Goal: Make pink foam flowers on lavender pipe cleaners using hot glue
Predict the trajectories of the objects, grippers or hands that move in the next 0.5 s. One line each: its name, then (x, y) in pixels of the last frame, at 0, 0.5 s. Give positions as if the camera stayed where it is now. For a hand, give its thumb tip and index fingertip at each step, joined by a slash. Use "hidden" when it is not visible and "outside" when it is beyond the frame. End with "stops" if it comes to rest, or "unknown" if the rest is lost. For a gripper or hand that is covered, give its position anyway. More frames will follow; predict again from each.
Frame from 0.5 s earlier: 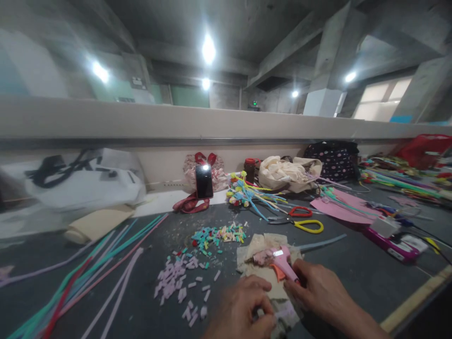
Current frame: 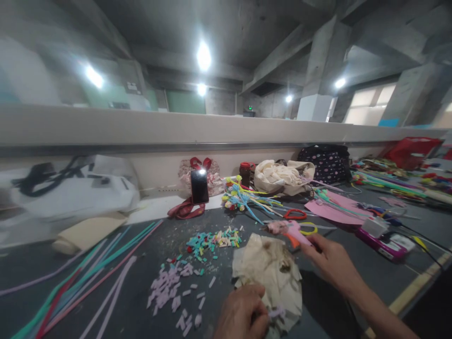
lavender pipe cleaner with flower tip: (270, 315) (256, 283)
left hand: (262, 323)/(274, 326) (255, 285)/(257, 294)
right hand: (303, 243)/(304, 250) (302, 244)/(295, 239)

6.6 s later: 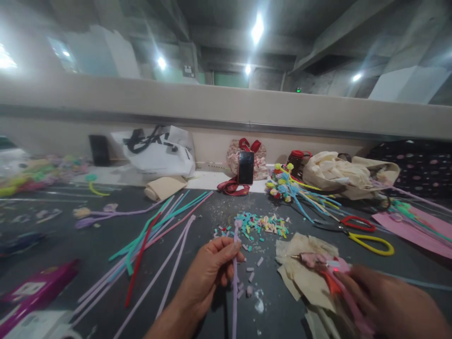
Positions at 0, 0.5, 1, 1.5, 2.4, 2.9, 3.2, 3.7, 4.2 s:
lavender pipe cleaner with flower tip: (235, 259) (230, 254) (233, 254) (238, 255) (240, 258) (241, 257) (246, 261) stops
small lavender petal piece: hidden hidden (251, 242) (248, 247) (246, 256) (249, 252) (263, 235) (262, 243) (260, 252)
left hand: (240, 243)/(239, 256) (234, 239)/(232, 250) (237, 242)/(238, 255) (242, 244)/(243, 259) (248, 252)/(242, 267) (248, 253)/(241, 270) (252, 259)/(245, 271) (253, 264)/(247, 274) (252, 266)/(248, 275)

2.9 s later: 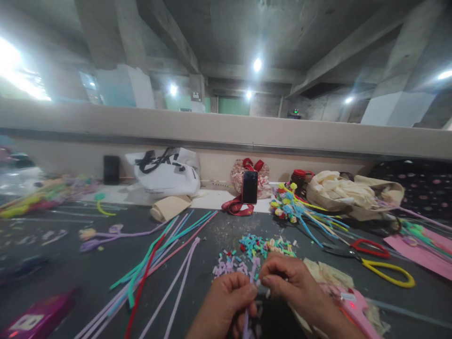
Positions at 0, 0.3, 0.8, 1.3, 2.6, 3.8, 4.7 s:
lavender pipe cleaner with flower tip: (250, 287) (256, 292) (258, 292) (257, 295) (258, 296) stops
small lavender petal piece: (258, 282) (272, 261) (272, 271) (270, 282) (268, 285) hidden hidden
left hand: (257, 282)/(251, 303) (262, 290)/(255, 305) (263, 296)/(257, 308) (263, 299)/(258, 309) (263, 300)/(258, 310) (262, 297)/(261, 316) (261, 296)/(260, 316)
right hand: (264, 278)/(267, 288) (277, 258)/(278, 267) (275, 270)/(280, 276) (273, 280)/(278, 288) (271, 280)/(273, 287) (276, 314)/(260, 276) (274, 301)/(265, 286)

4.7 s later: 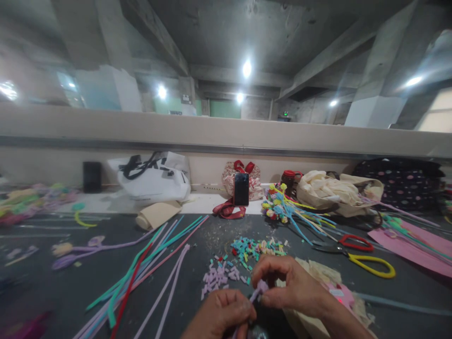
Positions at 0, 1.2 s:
lavender pipe cleaner with flower tip: (252, 299) (233, 297)
left hand: (251, 301)/(251, 322) (239, 280)/(238, 289)
right hand: (264, 305)/(255, 290) (241, 312)/(242, 328)

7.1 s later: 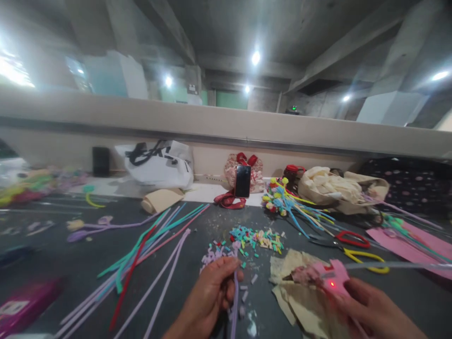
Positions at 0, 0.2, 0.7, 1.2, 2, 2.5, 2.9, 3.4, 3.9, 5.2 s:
lavender pipe cleaner with flower tip: (236, 281) (232, 280) (225, 282) (231, 290) (243, 277) (244, 282) (244, 284) (245, 284) (243, 287) (247, 302)
small lavender petal piece: hidden hidden hidden hidden (249, 266) (251, 273) (252, 274) (252, 276) (251, 278) (260, 279)
left hand: (240, 259)/(241, 276) (237, 258)/(238, 266) (233, 254)/(234, 266) (238, 259)/(238, 279) (247, 262)/(246, 282) (249, 266)/(247, 288) (250, 268)/(248, 291) (251, 268)/(250, 293) (250, 273)/(247, 298) (254, 301)/(257, 310)
right hand: (333, 289)/(339, 307) (331, 291)/(336, 302) (285, 300)/(286, 310) (250, 286)/(247, 291) (249, 264)/(251, 269) (250, 271)/(250, 281) (253, 271)/(252, 282) (254, 273)/(255, 284) (255, 275)/(256, 284) (263, 280)/(265, 287)

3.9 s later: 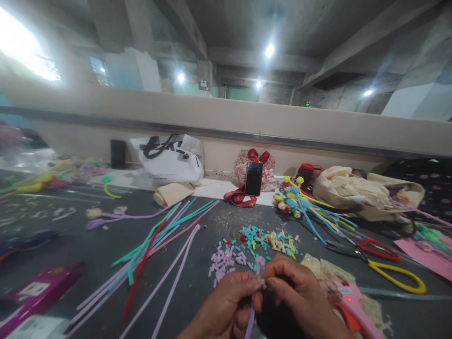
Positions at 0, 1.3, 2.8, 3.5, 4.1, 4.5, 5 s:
lavender pipe cleaner with flower tip: (255, 294) (259, 310) (262, 308) (268, 288) (271, 291) (257, 284) (254, 283)
small lavender petal piece: (264, 284) (274, 287) (276, 288) hidden hidden hidden hidden
left hand: (263, 279)/(260, 307) (267, 309)/(269, 320) (269, 309)/(270, 320) (275, 287)/(265, 300) (278, 290)/(267, 306) (262, 276)/(259, 292) (259, 276)/(256, 294)
right hand: (268, 281)/(269, 291) (277, 288)/(280, 296) (279, 291)/(277, 298) (284, 297)/(268, 263) (280, 297)/(272, 283) (289, 249)/(281, 245) (279, 262)/(284, 268)

